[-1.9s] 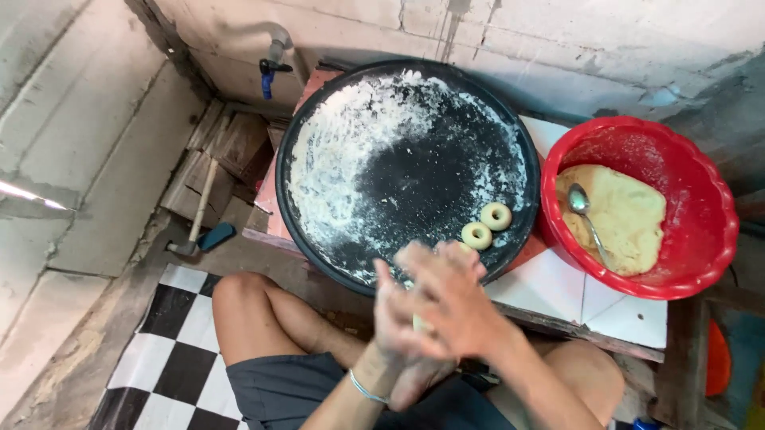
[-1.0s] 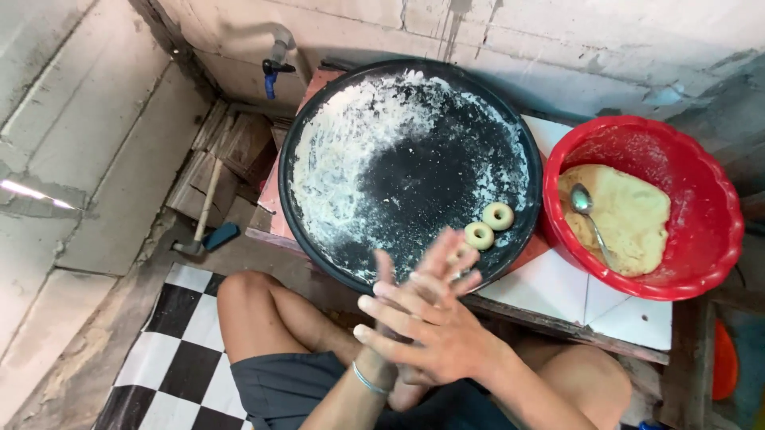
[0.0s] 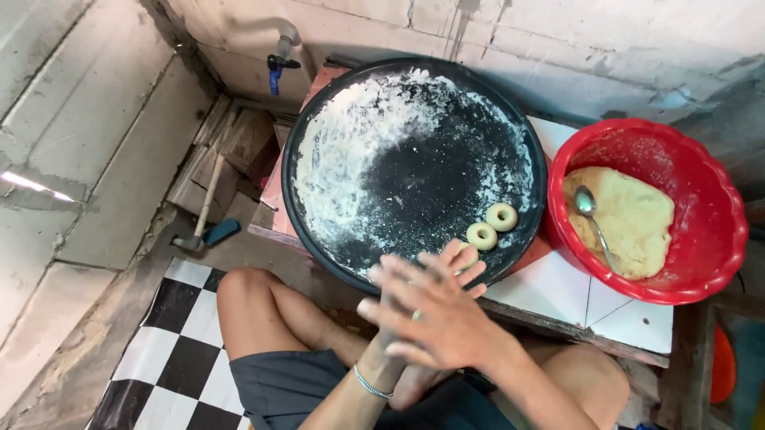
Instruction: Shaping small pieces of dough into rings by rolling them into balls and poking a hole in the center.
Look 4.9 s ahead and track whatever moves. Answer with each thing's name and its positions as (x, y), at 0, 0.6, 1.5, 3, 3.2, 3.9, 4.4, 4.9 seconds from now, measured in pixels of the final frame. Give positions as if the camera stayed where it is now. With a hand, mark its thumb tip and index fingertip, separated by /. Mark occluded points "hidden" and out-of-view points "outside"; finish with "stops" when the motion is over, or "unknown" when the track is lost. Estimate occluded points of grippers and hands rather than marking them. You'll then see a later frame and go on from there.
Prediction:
left hand: (378, 259)/(452, 239) (361, 251)/(433, 226) (358, 249)/(433, 221) (367, 253)/(456, 230) (363, 260)/(435, 241) (362, 246)/(443, 226) (399, 262)/(459, 244) (377, 254)/(457, 230)
right hand: (391, 343)/(369, 302) (393, 330)/(373, 293) (421, 328)/(387, 286) (396, 355)/(366, 311) (421, 328)/(386, 286) (409, 325)/(380, 298) (409, 296)/(415, 274) (395, 323)/(377, 282)

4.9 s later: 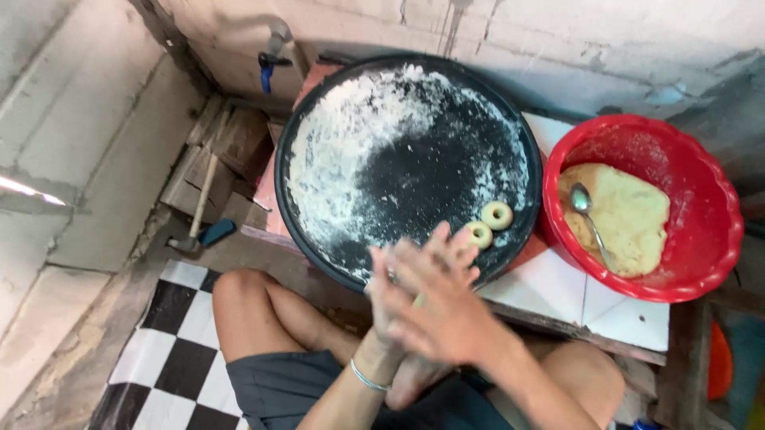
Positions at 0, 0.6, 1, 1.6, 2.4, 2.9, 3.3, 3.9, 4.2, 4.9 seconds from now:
small dough ball: hidden (416, 310) (419, 315) (424, 323) hidden hidden hidden (431, 315) (430, 315) hidden
left hand: (370, 255)/(450, 230) (363, 247)/(441, 223) (370, 250)/(450, 231) (360, 257)/(441, 230) (388, 266)/(436, 242) (366, 259)/(446, 246) (363, 252)/(446, 237) (365, 248)/(443, 240) (395, 265)/(444, 240) (366, 252)/(448, 240)
right hand: (389, 324)/(371, 284) (403, 341)/(374, 300) (402, 324)/(393, 297) (408, 348)/(392, 299) (388, 333)/(367, 309) (415, 319)/(395, 285) (403, 330)/(381, 305) (411, 318)/(386, 282) (409, 324)/(390, 289) (413, 319)/(387, 282)

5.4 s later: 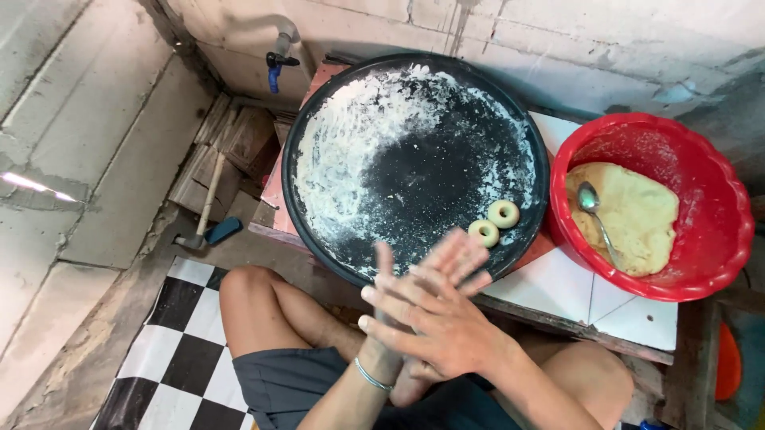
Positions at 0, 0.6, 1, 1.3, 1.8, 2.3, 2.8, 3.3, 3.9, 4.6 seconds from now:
left hand: (371, 246)/(458, 232) (362, 240)/(452, 227) (368, 247)/(454, 233) (368, 245)/(453, 230) (384, 255)/(462, 243) (367, 249)/(450, 230) (385, 257)/(461, 240) (373, 248)/(456, 229) (367, 251)/(463, 230) (369, 257)/(454, 236)
right hand: (396, 349)/(370, 309) (404, 343)/(377, 301) (394, 350)/(363, 320) (406, 351)/(377, 312) (410, 322)/(388, 289) (399, 350)/(375, 308) (416, 328)/(393, 289) (409, 342)/(381, 309) (414, 344)/(388, 307) (401, 353)/(374, 311)

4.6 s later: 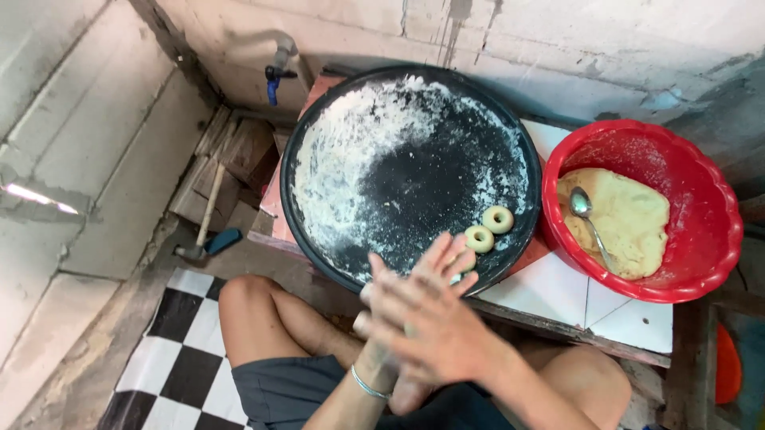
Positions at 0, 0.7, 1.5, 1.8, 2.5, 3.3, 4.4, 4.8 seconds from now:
small dough ball: (411, 328) (421, 316) (424, 306) (425, 302) (422, 299) (418, 296) (427, 311) hidden
left hand: (365, 258)/(447, 236) (369, 257)/(459, 238) (369, 247)/(453, 229) (385, 265)/(458, 241) (366, 247)/(455, 231) (366, 233)/(454, 222) (364, 243)/(440, 229) (366, 241)/(449, 227)
right hand: (396, 352)/(369, 311) (397, 332)/(374, 312) (407, 314)/(387, 297) (410, 326)/(379, 287) (416, 328)/(388, 294) (464, 308)/(425, 258) (403, 309)/(387, 281) (401, 331)/(386, 300)

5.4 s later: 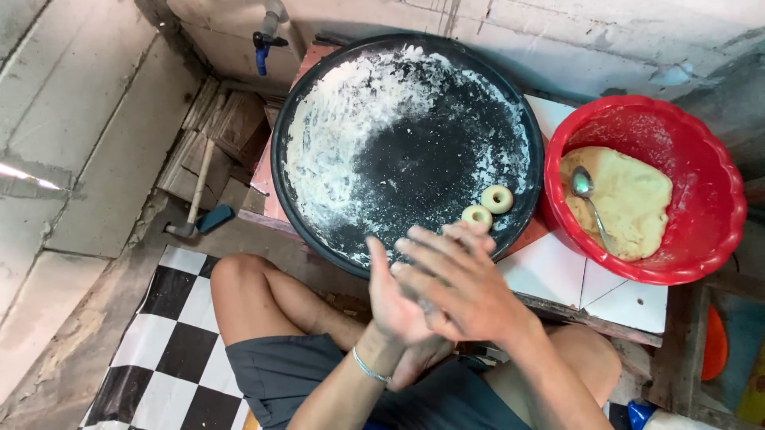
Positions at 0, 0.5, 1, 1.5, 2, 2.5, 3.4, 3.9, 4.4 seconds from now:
small dough ball: hidden hidden hidden (320, 266) (246, 269) (258, 271) (342, 264) (365, 268) (386, 281)
left hand: (370, 237)/(461, 224) (399, 275)/(464, 233) (382, 248)/(469, 233) (248, 233)/(323, 195) (159, 254)/(228, 194) (173, 254)/(243, 197) (288, 227)/(361, 195) (309, 225)/(388, 197) (329, 233)/(412, 206)
right hand: (416, 304)/(392, 273) (398, 324)/(373, 293) (413, 303)/(388, 266) (382, 233)/(365, 205) (332, 221)/(298, 200) (341, 235)/(320, 212) (351, 311)/(336, 270) (364, 306)/(356, 258) (376, 291)/(364, 252)

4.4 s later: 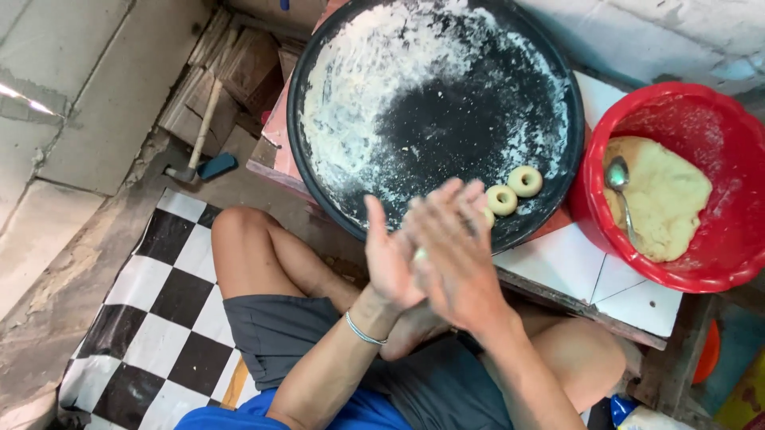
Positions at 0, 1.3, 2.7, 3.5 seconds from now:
left hand: (363, 198)/(456, 178) (385, 191)/(475, 182) (404, 233)/(439, 205) (404, 216)/(479, 197)
right hand: (412, 268)/(402, 224) (429, 268)/(412, 220) (413, 279)/(396, 231) (411, 290)/(394, 251)

